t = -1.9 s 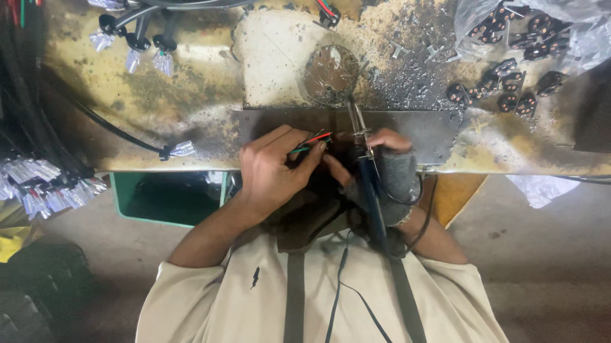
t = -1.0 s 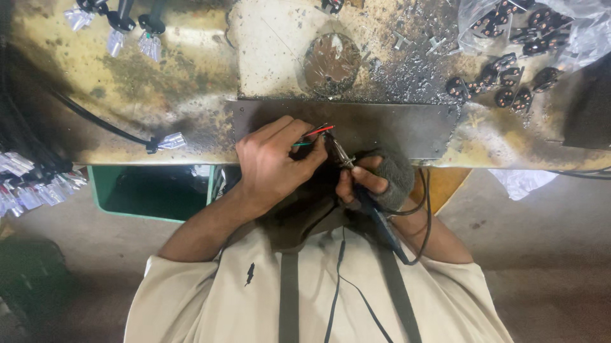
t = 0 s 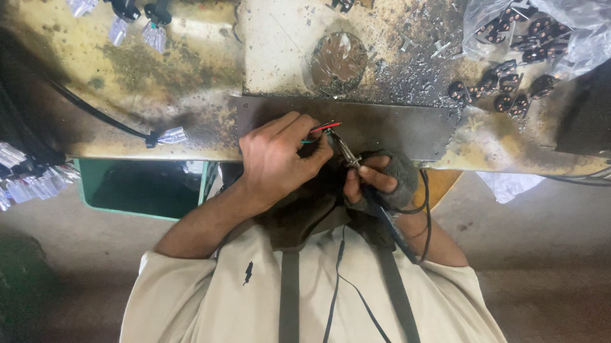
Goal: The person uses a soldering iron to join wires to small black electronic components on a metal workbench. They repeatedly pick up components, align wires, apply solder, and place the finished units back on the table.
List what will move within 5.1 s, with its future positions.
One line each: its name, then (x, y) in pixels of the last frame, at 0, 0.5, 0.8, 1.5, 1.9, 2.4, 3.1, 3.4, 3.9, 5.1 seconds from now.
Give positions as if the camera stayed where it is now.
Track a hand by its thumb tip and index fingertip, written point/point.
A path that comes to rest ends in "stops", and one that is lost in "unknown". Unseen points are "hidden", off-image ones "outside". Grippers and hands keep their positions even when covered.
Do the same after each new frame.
blue-handled soldering iron: (374, 198) (376, 195) (374, 186) (376, 177) (379, 168) (354, 168) (387, 165) (389, 164) (376, 172) (362, 200)
black cable with colored wires: (315, 132) (315, 132) (316, 130) (317, 130) (318, 139) (313, 137) (326, 139) (324, 126) (319, 135) (315, 144)
small round black connector: (328, 132) (329, 131) (330, 131) (330, 133) hidden hidden (339, 131) (339, 131) (339, 141) (332, 134)
left hand: (324, 136)/(311, 135) (322, 133)/(312, 133) (323, 132)/(311, 132) (324, 135)/(314, 128) (323, 139)/(312, 132) (316, 146)/(311, 131) (330, 143)/(329, 135) (323, 117)/(318, 118) (328, 119)/(318, 125) (329, 140)/(316, 143)
right hand: (354, 176)/(365, 177) (356, 172)/(367, 175) (354, 166)/(366, 160) (343, 147)/(355, 147) (337, 152)/(373, 143) (327, 138)/(350, 146) (345, 136)/(349, 138) (344, 134)/(350, 135) (332, 145)/(358, 149) (371, 159)/(375, 159)

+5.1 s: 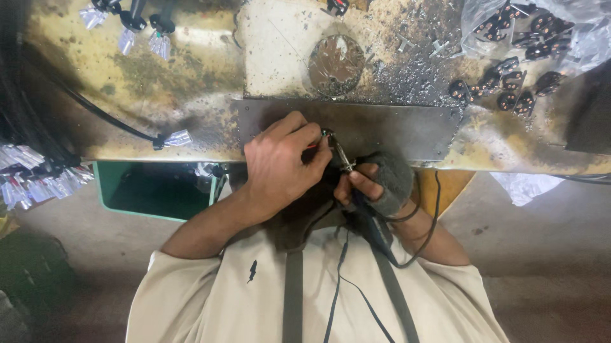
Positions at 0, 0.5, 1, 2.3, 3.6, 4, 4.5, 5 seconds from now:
blue-handled soldering iron: (363, 200) (368, 201) (390, 197) (393, 197) (409, 163) (382, 166) (427, 142) (371, 163)
small round black connector: hidden hidden hidden hidden hidden hidden (383, 115) (347, 134)
right hand: (370, 160)/(375, 159) (351, 173)/(359, 181) (364, 170)/(374, 166) (367, 168)/(378, 162) (416, 124)/(416, 117) (381, 136)/(379, 127) (379, 119)/(425, 93) (340, 132)/(372, 129)

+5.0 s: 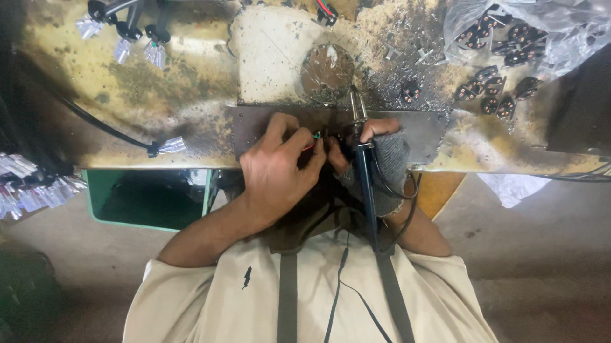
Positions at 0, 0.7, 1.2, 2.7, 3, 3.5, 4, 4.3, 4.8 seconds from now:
blue-handled soldering iron: (366, 167) (362, 167) (378, 170) (385, 164) (384, 163) (373, 177) (384, 163) (381, 162) (365, 168)
black cable with colored wires: (93, 121) (93, 121) (113, 56) (326, 154) (317, 144) (301, 144) (304, 149) (310, 135) (302, 124)
left hand: (321, 144)/(308, 144) (93, 100)/outside (168, 102)/(128, 74) (323, 162)/(314, 161) (324, 142)/(318, 137) (319, 136)/(310, 134) (324, 146)/(317, 140) (319, 128)/(311, 123) (319, 124)/(307, 126)
right hand: (334, 138)/(366, 134) (326, 141)/(363, 131) (349, 155)/(366, 142) (346, 146)/(340, 143) (338, 146)/(338, 145) (333, 154)/(333, 148) (341, 140)/(342, 138) (338, 139)/(351, 136) (333, 151)/(360, 138)

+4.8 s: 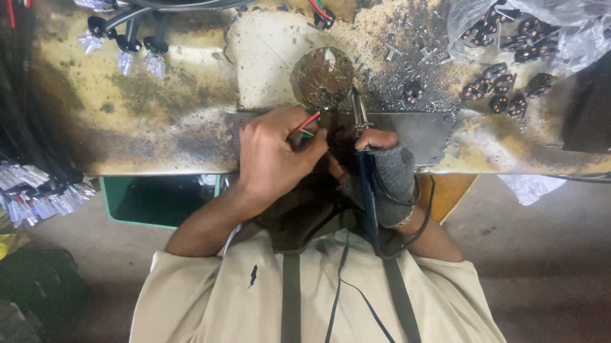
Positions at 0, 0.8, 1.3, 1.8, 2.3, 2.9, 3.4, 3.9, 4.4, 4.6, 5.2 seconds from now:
blue-handled soldering iron: (368, 171) (391, 203) (390, 204) (402, 201) (398, 204) (384, 206) (370, 197) (388, 197) (383, 167) (386, 168) (390, 165)
black cable with colored wires: (300, 131) (317, 146) (317, 144) (318, 145) (318, 144) (317, 144) (318, 144) (321, 144) (323, 146) (327, 150) (329, 148)
left hand: (320, 128)/(307, 131) (331, 147)/(321, 144) (331, 148)/(320, 146) (331, 148)/(318, 147) (331, 146)/(317, 147) (331, 146)/(319, 146) (330, 146)/(319, 144) (330, 144)/(318, 144) (329, 158)/(321, 143) (332, 153)/(329, 141) (331, 148)/(328, 143)
right hand: (335, 155)/(362, 142) (353, 179)/(366, 179) (372, 171)/(381, 165) (377, 169)/(388, 165) (368, 176)/(376, 178) (365, 180)/(378, 178) (356, 181)/(344, 174) (369, 173)/(377, 167) (335, 146)/(357, 138) (344, 147)/(366, 143) (341, 145)/(343, 144)

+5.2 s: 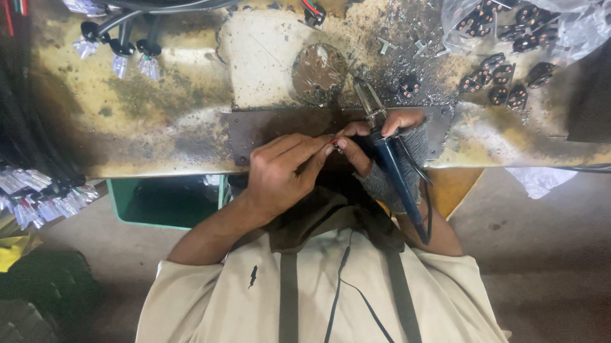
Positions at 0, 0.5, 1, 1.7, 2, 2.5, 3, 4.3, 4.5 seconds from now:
blue-handled soldering iron: (390, 160) (381, 163) (359, 171) (364, 170) (374, 177) (380, 208) (381, 207) (403, 202) (400, 200)
black cable with colored wires: (327, 145) (303, 126) (317, 149) stops
small round black connector: (339, 147) (336, 147) (333, 148) (325, 147) stops
left hand: (328, 145)/(324, 140) (311, 106)/(299, 115) (315, 152)/(311, 147) (314, 155)/(313, 149) (326, 150)/(314, 153) stops
right hand: (339, 141)/(341, 140) (339, 148)/(361, 137) (338, 161)/(350, 157) (346, 148)/(350, 153) (358, 161)/(381, 144) (364, 179)/(372, 182) (364, 182)/(372, 180) (375, 171)/(383, 172) (373, 176)/(383, 170)

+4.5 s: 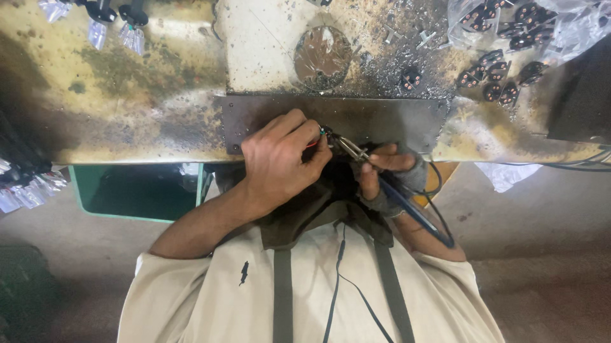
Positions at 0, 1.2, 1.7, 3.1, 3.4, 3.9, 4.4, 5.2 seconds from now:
blue-handled soldering iron: (393, 191) (394, 188) (425, 130) (400, 146) (386, 159) (411, 160) (408, 158) (383, 159)
small round black connector: (411, 77) (411, 77) (411, 84) hidden hidden (389, 119) (376, 125) (350, 128)
left hand: (323, 137)/(312, 141) (324, 137)/(311, 141) (324, 135)/(310, 142) (325, 132)/(312, 135) (326, 133)/(313, 136) (326, 132)/(313, 135) (328, 129)/(315, 133) (326, 133)/(306, 117)
right hand: (367, 166)/(378, 160) (373, 159)/(385, 154) (405, 92)/(430, 87) (407, 120)/(410, 92) (392, 144)/(393, 127) (385, 130)/(414, 116) (366, 129)/(411, 115) (341, 142)/(374, 117)

